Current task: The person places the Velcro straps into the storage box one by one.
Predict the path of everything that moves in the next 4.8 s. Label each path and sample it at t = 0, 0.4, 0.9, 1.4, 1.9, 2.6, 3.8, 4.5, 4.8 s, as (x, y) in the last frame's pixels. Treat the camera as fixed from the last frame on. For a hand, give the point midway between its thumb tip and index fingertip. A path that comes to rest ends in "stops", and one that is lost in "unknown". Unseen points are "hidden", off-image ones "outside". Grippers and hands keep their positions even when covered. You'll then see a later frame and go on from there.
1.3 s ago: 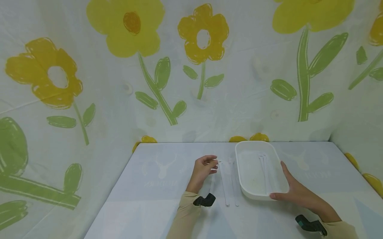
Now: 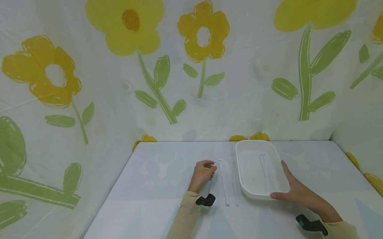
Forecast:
left hand: (215, 166) (213, 168) (212, 173) (212, 177) (213, 177) (213, 175) (215, 170) (215, 168) (216, 167)

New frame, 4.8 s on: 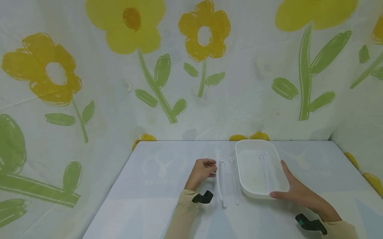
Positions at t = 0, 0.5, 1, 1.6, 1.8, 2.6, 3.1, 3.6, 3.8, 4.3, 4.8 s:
white Velcro strap: (218, 176) (220, 175) (223, 171) (227, 166) (229, 164) (238, 161) (242, 160) (248, 159) (250, 159) (254, 159) (258, 161)
left hand: (216, 166) (218, 165) (221, 161) (225, 157) (227, 155) (235, 152) (240, 151) (245, 150) (247, 149) (252, 150) (255, 152)

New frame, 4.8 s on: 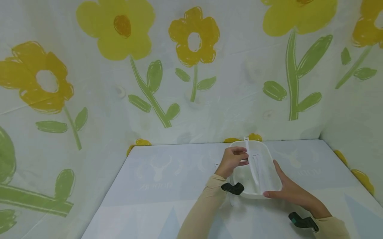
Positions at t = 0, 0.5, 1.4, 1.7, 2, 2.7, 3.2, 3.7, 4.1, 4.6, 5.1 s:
white Velcro strap: (250, 161) (252, 163) (255, 166) (255, 167) (255, 167) (255, 167) (255, 167) (255, 168) (254, 169) (255, 170) (254, 173)
left hand: (248, 153) (250, 155) (253, 158) (253, 159) (253, 159) (253, 159) (253, 160) (253, 160) (252, 160) (252, 160) (250, 157)

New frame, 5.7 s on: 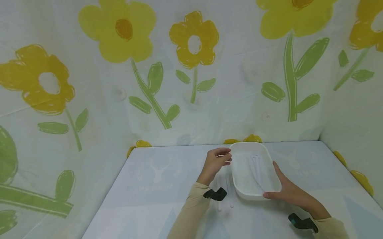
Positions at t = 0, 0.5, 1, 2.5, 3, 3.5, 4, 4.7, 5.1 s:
left hand: (231, 153) (218, 157) (213, 160) (211, 170) (215, 175) (216, 178) (216, 182) (212, 180) (213, 180)

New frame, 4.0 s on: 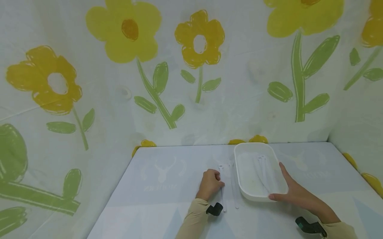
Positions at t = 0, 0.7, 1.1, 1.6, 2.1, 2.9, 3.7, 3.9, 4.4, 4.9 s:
white Velcro strap: (223, 189) (220, 187) (219, 186) (218, 186) (220, 182) (220, 179) (222, 177) (223, 177) (224, 174) (225, 172)
left hand: (221, 183) (217, 181) (218, 181) (218, 179) (219, 176) (220, 173) (222, 172) (222, 171) (223, 168) (223, 165)

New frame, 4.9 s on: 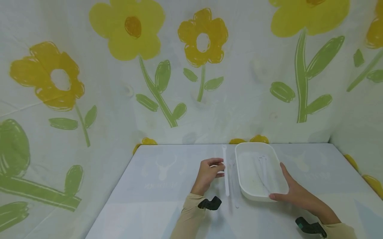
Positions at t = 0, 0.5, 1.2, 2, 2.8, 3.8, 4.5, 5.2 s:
white Velcro strap: (226, 171) (230, 165) (236, 160) (242, 158) (250, 160) (253, 163) (257, 167) (257, 168)
left hand: (224, 164) (228, 158) (234, 154) (241, 152) (248, 155) (251, 158) (254, 161) (255, 162)

